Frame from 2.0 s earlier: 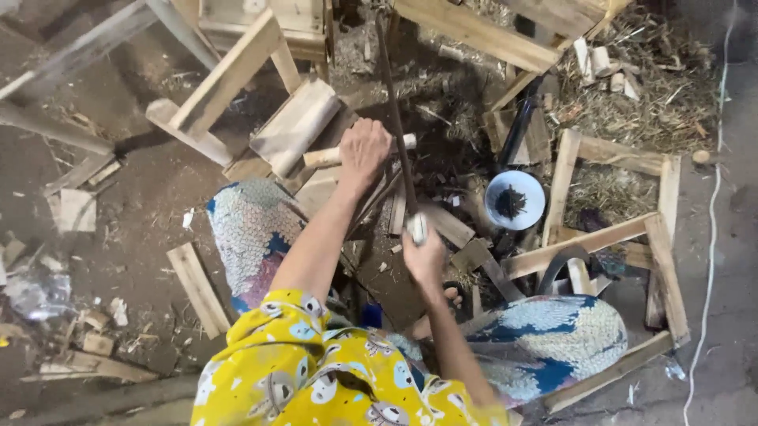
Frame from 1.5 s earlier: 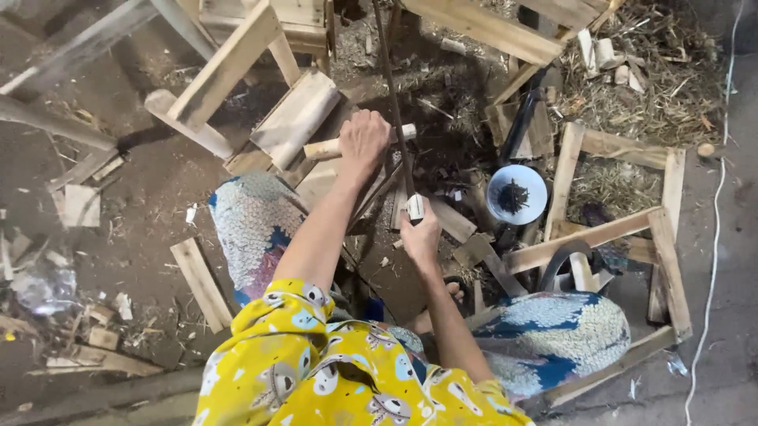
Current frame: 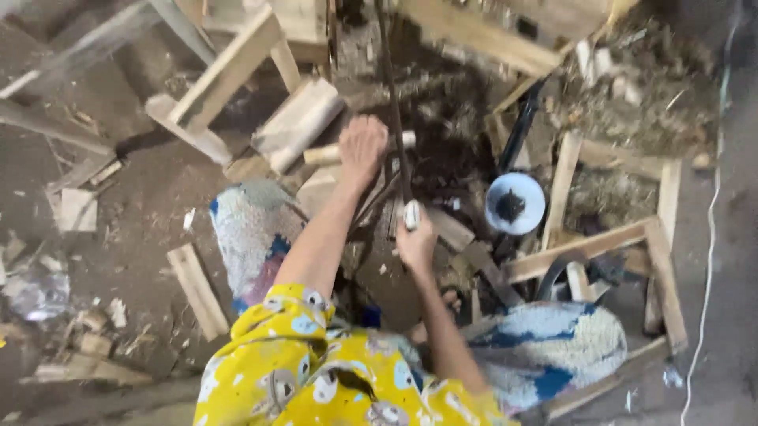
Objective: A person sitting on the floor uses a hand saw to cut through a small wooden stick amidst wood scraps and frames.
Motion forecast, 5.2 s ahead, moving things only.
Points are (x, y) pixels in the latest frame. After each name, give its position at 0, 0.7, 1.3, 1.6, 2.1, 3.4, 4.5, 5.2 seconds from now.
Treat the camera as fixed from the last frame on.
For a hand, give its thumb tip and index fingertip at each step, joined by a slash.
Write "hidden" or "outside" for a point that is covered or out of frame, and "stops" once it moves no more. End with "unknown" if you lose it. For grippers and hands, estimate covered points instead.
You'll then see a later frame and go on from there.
hand saw with pale wooden handle: (396, 116) (403, 167) (402, 161) (407, 169) (409, 169) (412, 166) (396, 128) (397, 128)
left hand: (377, 126)/(372, 132) (375, 120)/(374, 130) (376, 117)/(371, 123) (397, 137)/(385, 134) (394, 125)/(385, 132) (396, 138)/(394, 136) (385, 131)/(379, 137) (382, 128)/(377, 138)
right hand: (399, 218)/(412, 207) (406, 276)/(412, 262) (406, 276)/(416, 261) (409, 275)/(422, 254) (410, 275)/(423, 254) (415, 275)/(425, 260) (401, 230)/(410, 214) (401, 228)/(412, 213)

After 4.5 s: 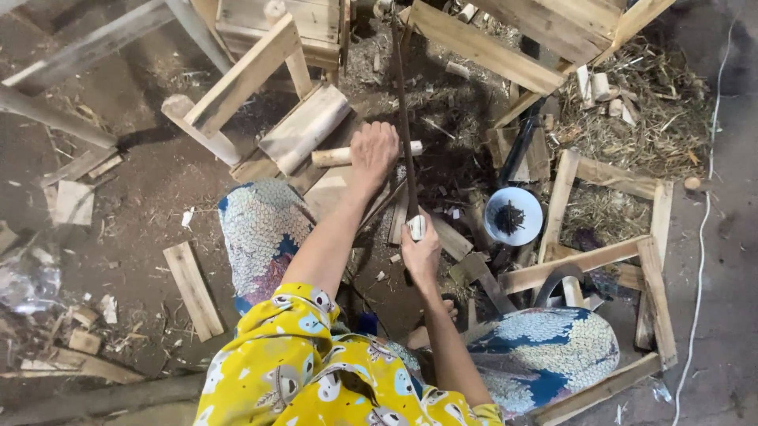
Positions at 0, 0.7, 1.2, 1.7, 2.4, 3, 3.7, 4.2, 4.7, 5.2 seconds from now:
hand saw with pale wooden handle: (404, 128) (404, 127) (408, 156) (409, 165) (440, 155) (412, 143) (409, 147) (406, 139) (405, 135) (399, 119)
right hand: (405, 229)/(414, 213) (405, 227)/(415, 213) (411, 257)/(422, 251) (410, 272)/(424, 250) (429, 271)/(435, 259) (410, 243)/(414, 253) (413, 246)/(418, 250) (407, 243)/(418, 242) (405, 234)/(413, 232) (406, 216)/(422, 203)

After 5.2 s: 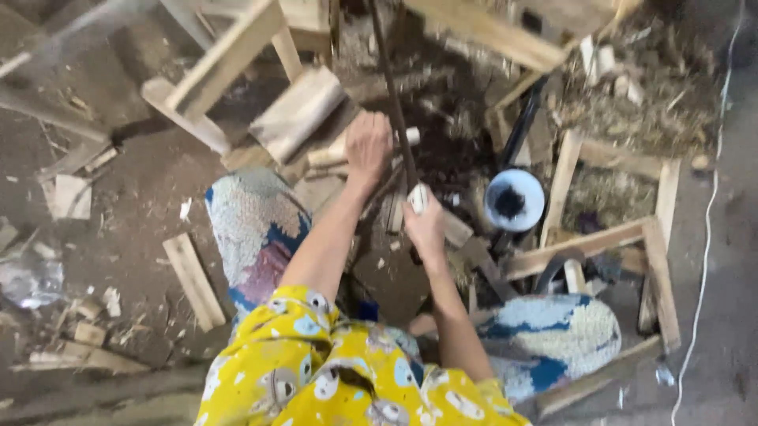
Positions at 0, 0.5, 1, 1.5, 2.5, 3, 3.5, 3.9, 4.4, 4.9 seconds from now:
hand saw with pale wooden handle: (394, 101) (415, 130) (437, 135) (399, 133) (397, 108) (400, 122) (402, 148) (402, 146) (404, 143) (404, 126)
right hand: (402, 202)/(419, 188) (416, 236)/(421, 239) (425, 239)/(428, 242) (406, 239)/(417, 221) (403, 212)/(414, 200) (402, 229)/(414, 229) (406, 257)/(412, 241) (403, 256)/(411, 243) (407, 254)/(414, 241) (404, 230)/(413, 228)

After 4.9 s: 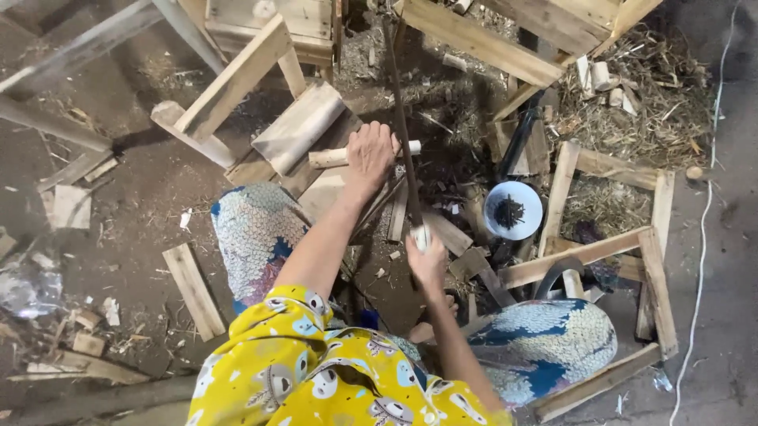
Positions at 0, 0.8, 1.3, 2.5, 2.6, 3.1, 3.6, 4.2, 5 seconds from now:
hand saw with pale wooden handle: (404, 137) (408, 151) (436, 133) (412, 141) (408, 141) (403, 141) (401, 133) (403, 142) (402, 122)
right hand: (406, 239)/(414, 237) (406, 258)/(414, 253) (426, 243)/(433, 250) (409, 250)/(420, 237) (406, 250)/(417, 235) (404, 246)/(412, 230) (402, 237)/(414, 232) (403, 245)/(414, 236) (400, 223)/(414, 219)

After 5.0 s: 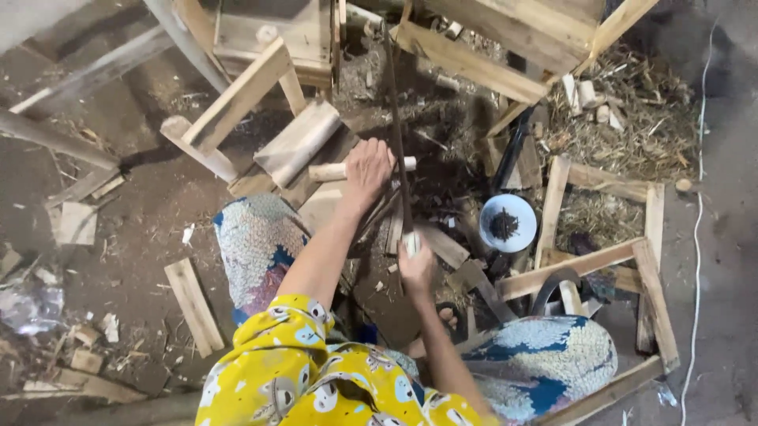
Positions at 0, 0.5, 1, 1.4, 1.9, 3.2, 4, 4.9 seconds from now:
hand saw with pale wooden handle: (399, 144) (399, 162) (401, 183) (397, 191) (396, 179) (397, 171) stops
right hand: (399, 242)/(412, 237) (401, 271)/(406, 265) (409, 292)/(413, 281) (404, 298)/(411, 280) (399, 283)/(407, 268) (395, 275)/(405, 260) (397, 278)/(404, 266) (394, 268)/(411, 266)

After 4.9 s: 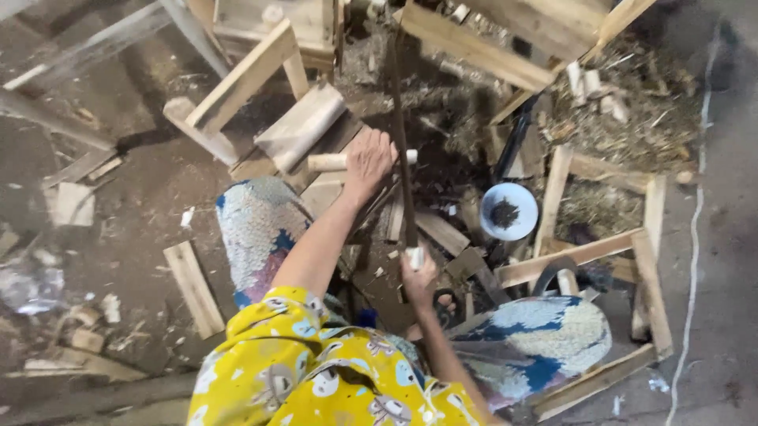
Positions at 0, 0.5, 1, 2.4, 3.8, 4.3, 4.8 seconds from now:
hand saw with pale wooden handle: (403, 151) (399, 128) (399, 132) (405, 144) (405, 133) stops
left hand: (391, 145)/(381, 148) (391, 142)/(381, 146) (390, 138)/(380, 143) (395, 135)/(385, 139) (395, 134)/(385, 132) (393, 134)/(382, 136) (392, 136)/(383, 139)
right hand: (396, 254)/(413, 251) (398, 227)/(411, 220) (398, 234)/(408, 226) (401, 243)/(419, 241) (402, 241)/(409, 232) (401, 241)/(412, 225) (400, 242)/(409, 224)

